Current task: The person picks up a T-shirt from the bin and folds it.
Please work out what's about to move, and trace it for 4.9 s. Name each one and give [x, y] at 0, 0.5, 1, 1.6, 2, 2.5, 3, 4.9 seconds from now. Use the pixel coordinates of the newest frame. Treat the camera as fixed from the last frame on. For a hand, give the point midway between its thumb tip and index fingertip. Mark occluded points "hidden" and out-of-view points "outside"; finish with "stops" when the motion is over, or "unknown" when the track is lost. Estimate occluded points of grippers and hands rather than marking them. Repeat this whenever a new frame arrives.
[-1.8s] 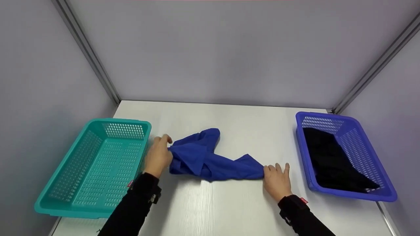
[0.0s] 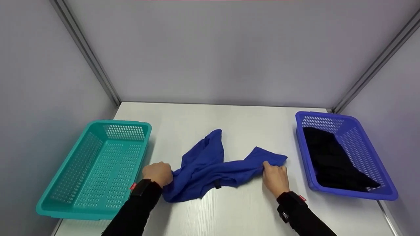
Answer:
blue T-shirt: [214, 170] [214, 171] [214, 172] [216, 174] [217, 178] [216, 178] [221, 178] [231, 169]
left hand: [166, 177] [192, 163] unknown
right hand: [263, 169] [235, 178] [247, 173] [257, 158] [264, 163] [268, 150] [262, 151] [265, 146]

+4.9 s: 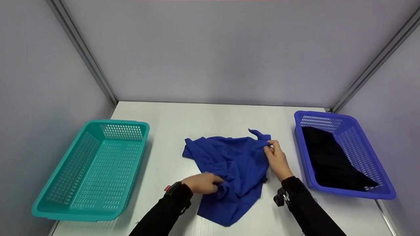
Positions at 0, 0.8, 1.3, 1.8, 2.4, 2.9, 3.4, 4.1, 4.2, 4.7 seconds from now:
blue T-shirt: [230, 169] [226, 174] [226, 181] [226, 181] [230, 181] [233, 185] stops
left hand: [218, 180] [195, 169] [201, 165] [197, 159] [211, 172] [205, 174] [206, 179] [211, 174] [211, 172] [217, 178]
right hand: [264, 145] [252, 169] [246, 172] [239, 180] [241, 163] [255, 155] [250, 173] stops

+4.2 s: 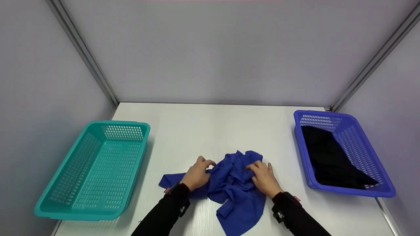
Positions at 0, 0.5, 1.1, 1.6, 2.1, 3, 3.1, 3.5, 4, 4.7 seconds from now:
blue T-shirt: [234, 187] [234, 187] [229, 182] [221, 170] [222, 157] [221, 149] stops
left hand: [211, 172] [217, 177] [197, 154] [170, 137] [166, 115] [187, 174] [182, 174] [171, 179] [166, 179] [164, 172]
right hand: [250, 173] [249, 173] [255, 170] [277, 140] [286, 113] [249, 181] [253, 179] [268, 176] [266, 197] [282, 184]

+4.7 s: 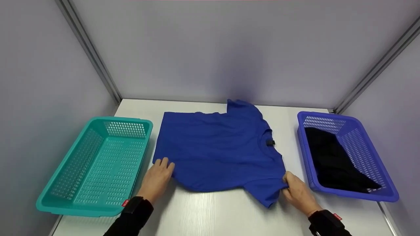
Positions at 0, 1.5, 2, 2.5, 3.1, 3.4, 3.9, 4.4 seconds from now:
blue T-shirt: [221, 151] [233, 157] [231, 156] [228, 156] [226, 159] [226, 159] [228, 163] [228, 172]
left hand: [166, 170] [163, 163] [165, 152] [179, 172] [174, 181] [174, 180] [174, 169] [172, 170]
right hand: [284, 185] [295, 159] [292, 151] [271, 175] [261, 170] [264, 171] [264, 165] [265, 164]

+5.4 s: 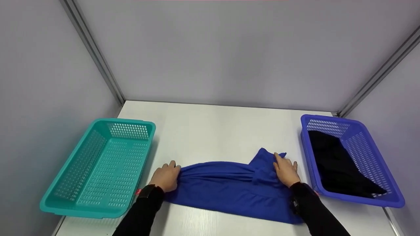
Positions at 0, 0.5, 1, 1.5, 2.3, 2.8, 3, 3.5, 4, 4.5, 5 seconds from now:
blue T-shirt: [233, 188] [234, 192] [235, 188] [232, 180] [228, 184] [228, 188] [228, 188] [229, 180] [225, 177] [232, 172] [226, 145]
left hand: [174, 176] [175, 179] [178, 163] [173, 147] [166, 155] [164, 166] [173, 170] [185, 184] [209, 200] [228, 204] [224, 175]
right hand: [274, 159] [276, 165] [278, 153] [287, 136] [286, 165] [289, 203] [282, 206] [267, 187] [239, 167] [241, 156] [230, 171]

